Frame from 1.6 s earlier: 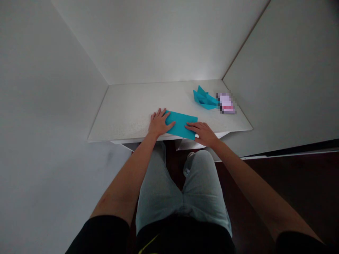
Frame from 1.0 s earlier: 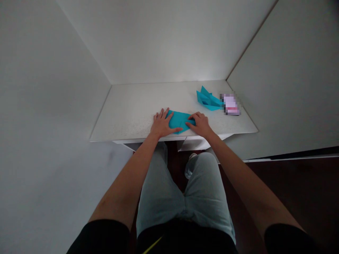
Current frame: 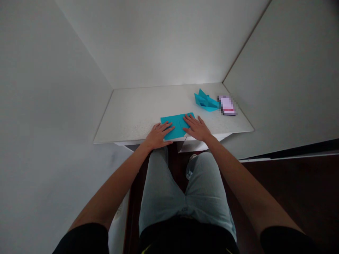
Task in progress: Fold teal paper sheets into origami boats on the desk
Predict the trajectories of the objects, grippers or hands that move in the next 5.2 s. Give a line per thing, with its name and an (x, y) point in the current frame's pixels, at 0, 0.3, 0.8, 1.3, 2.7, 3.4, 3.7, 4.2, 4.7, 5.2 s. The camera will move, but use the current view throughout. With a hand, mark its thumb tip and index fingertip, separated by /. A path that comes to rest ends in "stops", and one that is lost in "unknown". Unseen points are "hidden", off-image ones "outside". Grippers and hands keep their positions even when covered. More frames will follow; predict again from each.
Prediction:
teal paper sheet: (178, 126) (177, 124) (178, 123) (179, 122) (175, 125) (171, 126) (172, 125) (173, 124) (171, 125) (170, 130)
left hand: (172, 142)/(174, 127) (170, 129)/(171, 127) (179, 131)/(179, 126) (171, 127)/(176, 122) (169, 137)/(172, 128) (158, 128)/(159, 128) (158, 125)/(157, 119) (181, 135)/(180, 125) (169, 135)/(164, 122) (157, 138)/(160, 133)
right hand: (183, 128)/(182, 117) (183, 128)/(181, 118) (183, 128)/(182, 119) (184, 125)/(183, 119) (183, 131)/(182, 122) (185, 124)/(185, 124) (186, 123)/(188, 124) (187, 122)/(184, 115) (183, 128)/(181, 121) (184, 134)/(186, 115)

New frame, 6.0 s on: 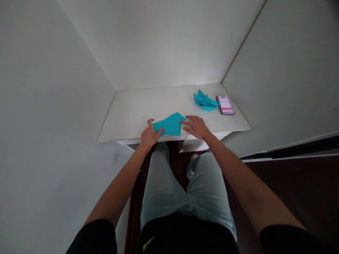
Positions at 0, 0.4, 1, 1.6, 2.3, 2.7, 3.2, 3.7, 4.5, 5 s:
teal paper sheet: (171, 125) (172, 126) (173, 124) (170, 121) (171, 125) (174, 124) (174, 131) (174, 132) (174, 131) (176, 135)
left hand: (163, 130)/(153, 121) (160, 138)/(161, 134) (161, 125)/(160, 126) (164, 123)/(161, 116) (164, 123)/(164, 120) (164, 126)/(162, 117) (164, 129)/(160, 123) (160, 134)/(159, 125) (163, 134)/(162, 129) (162, 134)/(166, 132)
right hand: (183, 128)/(181, 121) (183, 127)/(182, 124) (182, 131)/(182, 124) (182, 137)/(180, 124) (182, 130)/(182, 131) (185, 123)/(185, 117) (185, 127)/(184, 121) (185, 127)/(184, 121) (184, 127)/(185, 116) (188, 127)/(185, 127)

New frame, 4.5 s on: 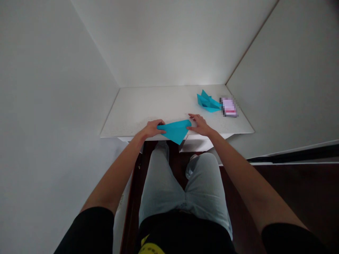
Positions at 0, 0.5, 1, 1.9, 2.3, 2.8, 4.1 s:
teal paper sheet: (176, 131) (177, 134) (180, 130) (177, 124) (177, 124) (178, 127) (179, 122)
left hand: (164, 132)/(164, 127) (164, 133)/(167, 131) (166, 139)/(169, 132) (167, 126)/(164, 125) (169, 135)/(169, 129) (167, 132)/(168, 131) (169, 127)/(168, 126)
right hand: (186, 127)/(187, 116) (190, 127)/(187, 126) (166, 142)/(166, 130) (190, 128)/(191, 128) (190, 128)/(187, 125) (191, 130)/(190, 129) (191, 122)/(190, 120)

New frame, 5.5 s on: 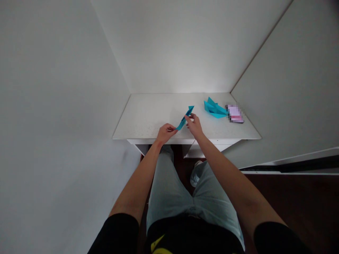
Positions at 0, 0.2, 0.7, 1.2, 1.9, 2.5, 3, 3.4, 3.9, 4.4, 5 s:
teal paper sheet: (184, 119) (185, 118) (186, 118) (185, 119) (180, 126) (183, 132) (183, 132) (182, 131) (183, 132) (181, 130) (186, 133)
left hand: (179, 130)/(175, 130) (178, 130)/(175, 131) (178, 131)/(175, 131) (181, 132)/(177, 130) (174, 126)/(175, 121) (176, 128)/(179, 128) (181, 144)/(183, 131) (179, 138)/(178, 129) (176, 130)/(176, 126) (177, 130)/(179, 127) (177, 129)/(180, 124)
right hand: (185, 116)/(186, 114) (186, 118)/(187, 117) (186, 119)/(189, 116) (187, 118)/(189, 117) (185, 125)/(181, 117) (191, 136)/(187, 130) (190, 138)/(187, 130) (192, 132)/(190, 131) (192, 130)/(190, 128) (178, 139)/(177, 128) (191, 143)/(189, 131)

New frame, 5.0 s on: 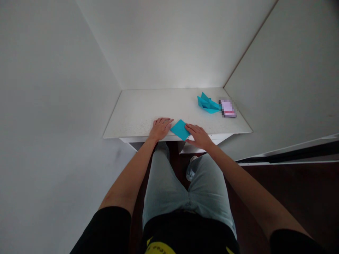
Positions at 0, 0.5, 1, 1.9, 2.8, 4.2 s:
teal paper sheet: (181, 130) (181, 124) (180, 126) (179, 130) (180, 130) (186, 121)
left hand: (171, 126)/(175, 120) (171, 122)/(171, 118) (172, 127)/(171, 125) (173, 132)/(175, 127) (175, 136)/(175, 125) (183, 125)/(181, 126)
right hand: (185, 140)/(184, 127) (185, 124)/(185, 125) (184, 125)/(184, 122) (187, 127)/(183, 127) (185, 138)/(186, 125) (184, 123)/(184, 123)

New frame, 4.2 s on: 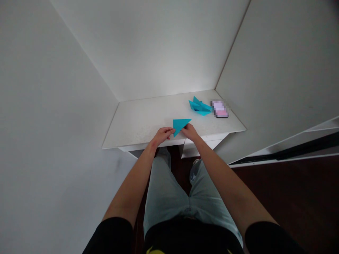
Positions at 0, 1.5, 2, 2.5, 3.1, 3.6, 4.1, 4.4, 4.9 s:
left hand: (176, 129)/(175, 131) (175, 128)/(173, 126) (171, 123)/(173, 125) (163, 119)/(164, 122) (173, 126)/(171, 126) (173, 126)/(172, 127) (163, 119)/(169, 125) (163, 120)/(168, 123) (159, 119)/(167, 123)
right hand: (178, 127)/(178, 127) (177, 129)/(177, 126) (180, 122)/(182, 126) (187, 119)/(189, 121) (181, 122)/(184, 126) (185, 118)/(181, 125) (189, 117)/(181, 122) (190, 117)/(182, 120) (187, 119)/(185, 120)

